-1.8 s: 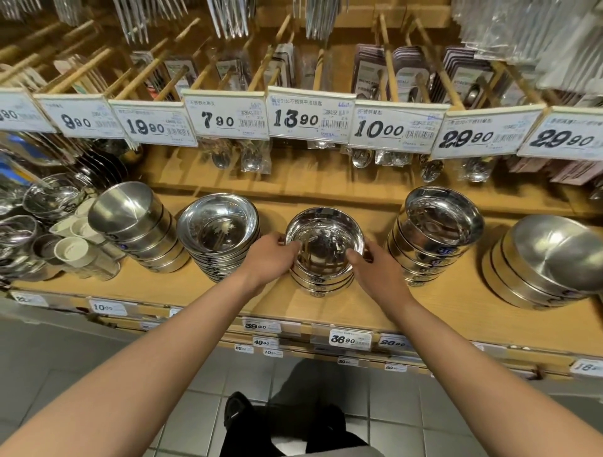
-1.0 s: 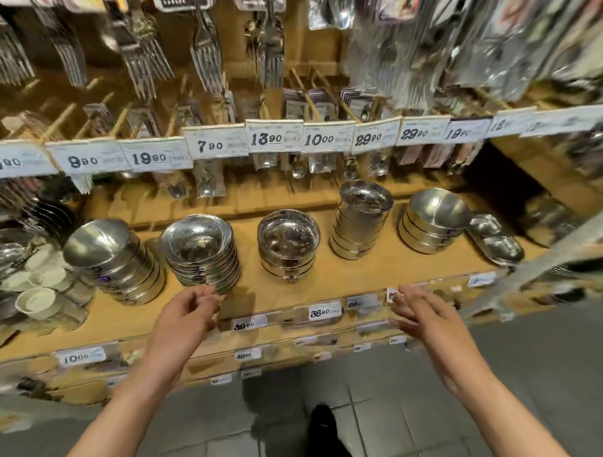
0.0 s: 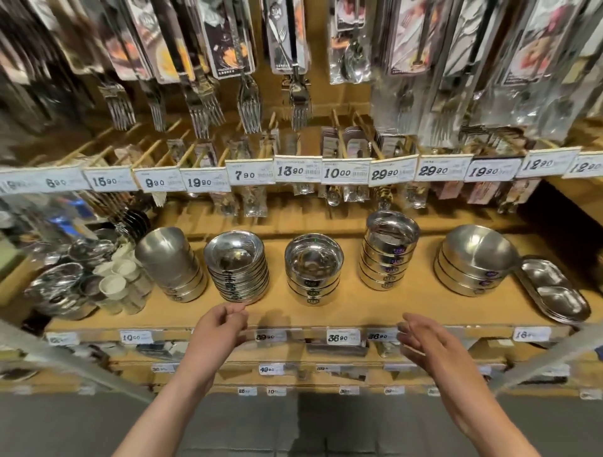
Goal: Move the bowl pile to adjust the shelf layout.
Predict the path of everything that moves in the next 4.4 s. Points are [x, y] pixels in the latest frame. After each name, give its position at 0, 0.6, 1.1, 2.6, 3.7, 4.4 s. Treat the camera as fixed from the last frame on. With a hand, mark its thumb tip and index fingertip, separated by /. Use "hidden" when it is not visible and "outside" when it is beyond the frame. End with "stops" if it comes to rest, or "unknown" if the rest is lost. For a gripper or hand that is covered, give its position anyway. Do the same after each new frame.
stack of many thin wide-rimmed steel bowls: [236, 265] [236, 265] [236, 265] [231, 277] [447, 309] [442, 285]
left hand: [242, 312]/[248, 311] [199, 324]/[206, 323] [192, 280]/[201, 279] [196, 264]/[217, 264] [405, 280]/[420, 282] [410, 270]/[420, 271]
right hand: [409, 319]/[400, 316] [341, 303]/[335, 301] [278, 290]/[271, 291] [256, 262]/[248, 258] [504, 306]/[471, 295] [482, 275]/[457, 275]

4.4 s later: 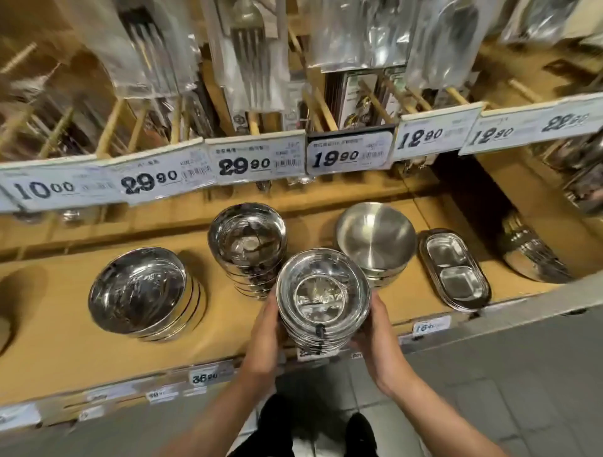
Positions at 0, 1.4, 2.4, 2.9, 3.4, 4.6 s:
stack of many thin wide-rimmed steel bowls: [322, 301] [324, 279] stops
left hand: [279, 289]/[297, 284] [298, 327]/[308, 330] outside outside outside/[6, 379] [346, 345]/[351, 346]
right hand: [367, 287]/[345, 279] [410, 287]/[396, 276] [191, 399]/[180, 398] [58, 419]/[76, 410] [134, 351]/[122, 357] [464, 324]/[447, 325]

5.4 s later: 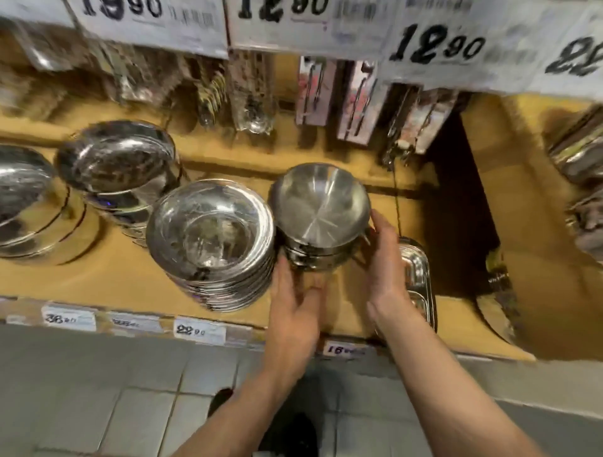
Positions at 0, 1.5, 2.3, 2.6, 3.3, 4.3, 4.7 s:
short stack of three wide brushed steel bowls: [319, 215] [339, 203] [361, 245] [278, 327] outside outside outside
left hand: [317, 278]/[287, 236] [291, 199]/[291, 191] [262, 259]/[299, 212] [63, 407]/[190, 274] unknown
right hand: [369, 213]/[357, 209] [389, 202]/[366, 194] [438, 246]/[415, 231] [390, 335]/[342, 357] outside outside outside

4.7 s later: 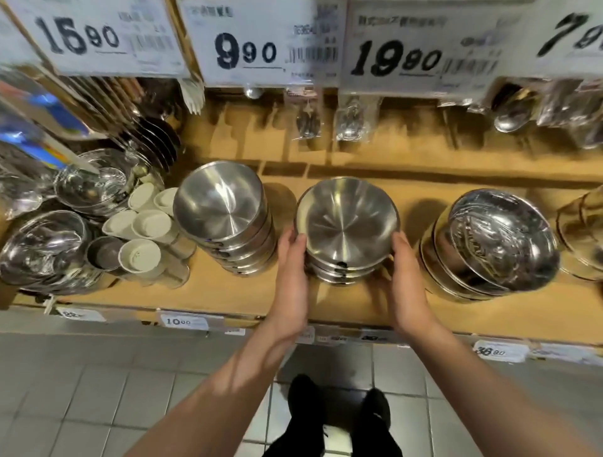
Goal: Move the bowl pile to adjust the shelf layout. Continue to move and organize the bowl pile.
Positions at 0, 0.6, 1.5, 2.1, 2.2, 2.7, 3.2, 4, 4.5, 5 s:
left hand: [307, 232]/[306, 219] [303, 223]/[310, 211] [295, 272]/[299, 257] outside outside outside outside outside outside outside
right hand: [390, 230]/[371, 216] [397, 229]/[375, 221] [420, 281]/[400, 274] outside outside outside outside outside outside outside

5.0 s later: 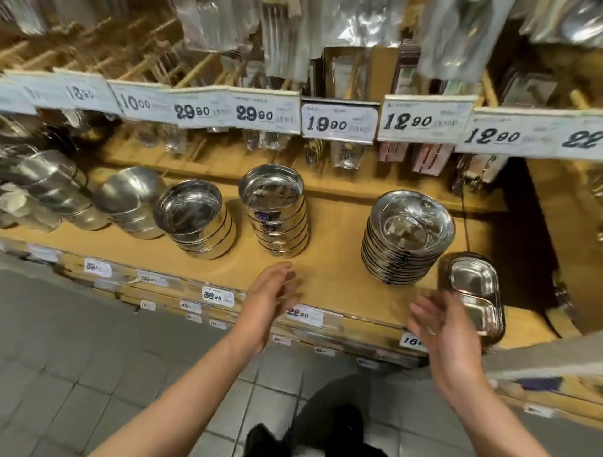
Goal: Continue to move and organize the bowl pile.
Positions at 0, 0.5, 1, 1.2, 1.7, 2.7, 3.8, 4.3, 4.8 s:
tall stack of five small brushed steel bowls: [61, 188] [61, 188] [61, 188] [61, 188] [61, 188] [71, 187] [33, 195] [81, 245] [209, 301]
left hand: [284, 270]/[295, 266] [39, 296]/[63, 287] outside outside outside [38, 172]/[59, 171] outside/[20, 178] [10, 203]/[58, 216] [157, 253]/[179, 280]
right hand: [444, 294]/[423, 291] [201, 283]/[192, 284] [109, 288]/[117, 282] [92, 262]/[102, 259] [69, 210]/[90, 211] [73, 179]/[67, 172] [15, 184]/[12, 177] [68, 247]/[70, 230] [201, 315]/[215, 289]

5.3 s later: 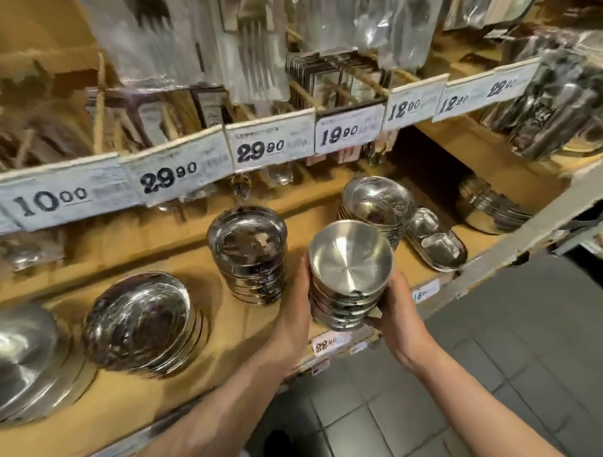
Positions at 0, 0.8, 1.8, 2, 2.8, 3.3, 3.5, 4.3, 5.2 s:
short stack of three shiny steel bowls: [144, 324] [144, 324] [144, 324] [144, 324] [144, 324] [144, 324] [144, 324] [148, 324] outside
short stack of three wide brushed steel bowls: [40, 363] [40, 363] [40, 363] [40, 363] [8, 368] outside stops
tall stack of five small brushed steel bowls: [348, 273] [334, 265] [340, 272] [340, 272] [340, 272] [340, 272] [340, 272] [340, 272] hidden
left hand: [308, 253]/[336, 253] [305, 262]/[316, 249] outside outside outside outside outside [73, 331]/[121, 326] outside
right hand: [384, 258]/[360, 251] [371, 249]/[348, 245] [158, 418]/[149, 435] [79, 448]/outside [64, 339]/[50, 330] [46, 359]/[39, 349] [82, 375]/[97, 359] [207, 297]/[204, 290] [47, 447]/[33, 442]

